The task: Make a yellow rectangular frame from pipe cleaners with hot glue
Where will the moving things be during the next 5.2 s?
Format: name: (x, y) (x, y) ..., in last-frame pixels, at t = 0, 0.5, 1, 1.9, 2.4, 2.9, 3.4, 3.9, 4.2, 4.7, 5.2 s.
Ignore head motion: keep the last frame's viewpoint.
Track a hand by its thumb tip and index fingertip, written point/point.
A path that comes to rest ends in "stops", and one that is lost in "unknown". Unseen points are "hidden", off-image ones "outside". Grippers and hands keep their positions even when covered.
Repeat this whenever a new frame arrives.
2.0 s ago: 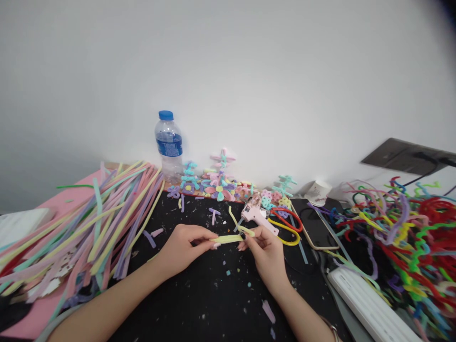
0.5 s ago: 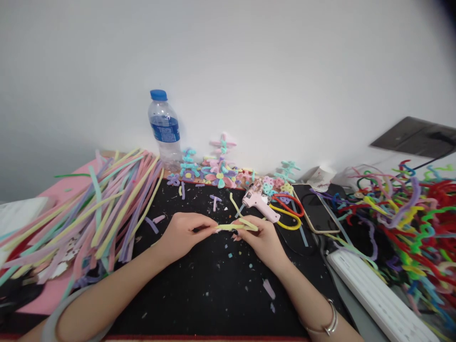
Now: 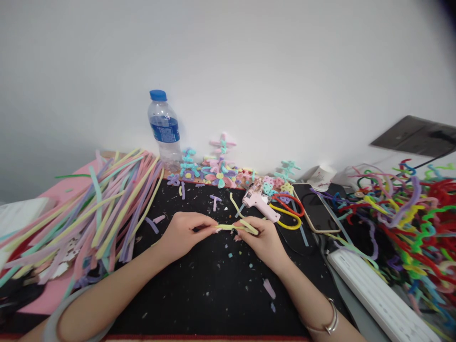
folded pale yellow pipe cleaner: (234, 226) (233, 225) (233, 226) (233, 227) (232, 227) (232, 223) (232, 222) (232, 222) (229, 219) (236, 215) (238, 211)
left hand: (216, 227)/(217, 230) (215, 227)/(214, 229) (215, 226)/(215, 230) (215, 230)/(217, 233) (216, 228)/(216, 232) (214, 226)/(214, 230) (215, 228)/(214, 231) (217, 225)/(215, 227) (217, 221)/(218, 214) (218, 234)/(224, 215) (219, 225)/(217, 230)
right hand: (237, 230)/(233, 229) (237, 230)/(233, 227) (237, 229)/(233, 226) (237, 231)/(232, 228) (237, 231)/(232, 228) (244, 217)/(238, 219) (249, 214)/(243, 219) (250, 215)/(246, 222) (247, 217)/(243, 221) (254, 212)/(252, 211) (254, 212)/(252, 211)

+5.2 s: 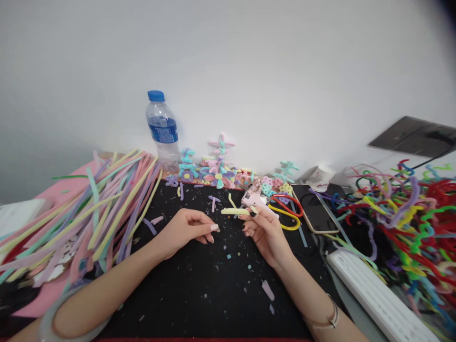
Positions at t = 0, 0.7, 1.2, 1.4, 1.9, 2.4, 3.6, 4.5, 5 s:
folded pale yellow pipe cleaner: (237, 212) (234, 213) (230, 220) (228, 222) (215, 243) (219, 239) (216, 241) (217, 257) (217, 245)
left hand: (217, 226)/(216, 231) (211, 215)/(207, 233) (214, 222)/(207, 225) (212, 213)/(208, 228) (223, 243)/(223, 241) (224, 244)/(220, 242) (223, 235)/(219, 237) (224, 245)/(222, 248) (223, 234)/(223, 237)
right hand: (252, 213)/(250, 211) (251, 214)/(249, 213) (248, 216)/(244, 217) (247, 219)/(242, 220) (232, 239)/(224, 233) (233, 232)/(231, 225) (232, 234)/(230, 233) (228, 243)/(229, 247) (233, 234)/(227, 235)

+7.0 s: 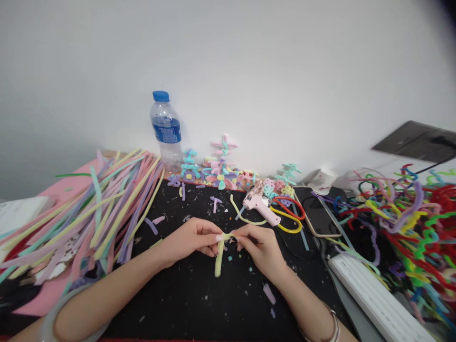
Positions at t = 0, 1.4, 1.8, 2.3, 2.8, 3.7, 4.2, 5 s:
folded pale yellow pipe cleaner: (221, 247) (221, 241) (216, 243) (215, 229) (218, 226) stops
pink hot glue gun: (259, 205) (259, 205) (259, 205) (258, 201) (261, 196) (257, 217) stops
left hand: (225, 237)/(228, 240) (224, 233)/(226, 235) (220, 232)/(221, 235) (216, 222)/(218, 224) (215, 218)/(217, 218) stops
right hand: (236, 235)/(231, 238) (234, 237)/(236, 235) (243, 226)/(235, 225) (261, 213)/(256, 208) (269, 208)/(267, 197) (249, 228)/(249, 227) (249, 227)/(250, 228) (248, 229)/(250, 233)

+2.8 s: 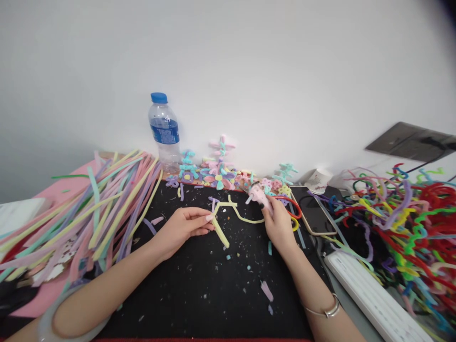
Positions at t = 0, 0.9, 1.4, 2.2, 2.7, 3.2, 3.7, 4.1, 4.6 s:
pink hot glue gun: (259, 196) (255, 216) (254, 215) (252, 216) (249, 217) (249, 217) (249, 217) (253, 215) (253, 215)
right hand: (266, 207)/(265, 197) (247, 227)/(247, 226) (247, 226)/(248, 227) (245, 228)/(248, 232) (244, 229)/(244, 233) (244, 230)/(245, 233) (245, 229)/(246, 233) (247, 226)/(249, 230) (246, 226)/(249, 231)

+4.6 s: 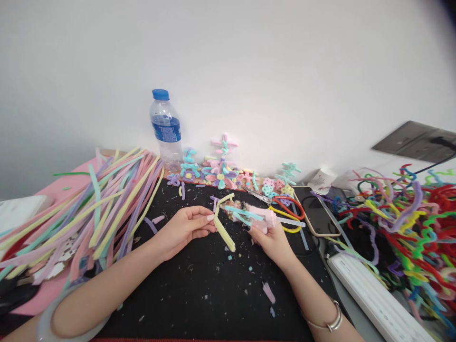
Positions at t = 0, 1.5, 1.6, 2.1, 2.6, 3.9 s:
folded pale yellow pipe cleaner: (219, 225) (219, 226) (219, 226) (219, 225) (216, 217) (224, 266)
left hand: (215, 216)/(215, 217) (215, 218)/(214, 218) (215, 218)/(214, 218) (216, 218)/(215, 219) (212, 211)/(212, 211) (225, 251)/(223, 250)
right hand: (249, 227)/(251, 231) (248, 226)/(244, 221) (248, 226)/(244, 221) (248, 226)/(246, 225) (248, 223)/(248, 223) (249, 240)/(230, 241)

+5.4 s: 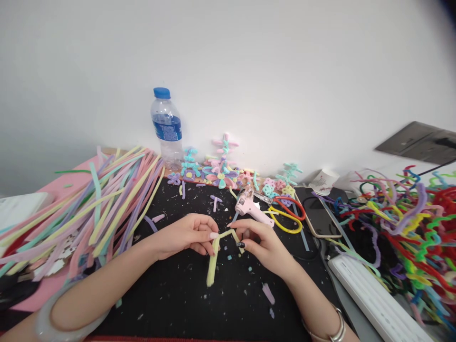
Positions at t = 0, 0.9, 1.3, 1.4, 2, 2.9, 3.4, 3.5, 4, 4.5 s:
folded pale yellow pipe cleaner: (215, 251) (214, 263) (215, 263) (216, 263) (216, 262) (218, 253) (216, 247) (216, 247) (217, 241) (217, 239)
left hand: (220, 236)/(218, 236) (221, 246)/(219, 245) (222, 246)/(219, 245) (222, 246)/(220, 245) (222, 243)/(220, 243) (225, 234)/(220, 236) (222, 229)/(218, 231) (222, 228)/(218, 231) (223, 227)/(222, 235) (224, 233)/(221, 236)
right hand: (239, 241)/(230, 229) (227, 255)/(228, 253) (228, 252)/(229, 252) (228, 251)/(229, 252) (228, 248)/(230, 250) (234, 244)/(226, 237) (236, 238)/(230, 236) (236, 238)/(230, 236) (238, 236)/(231, 234) (238, 236)/(232, 233)

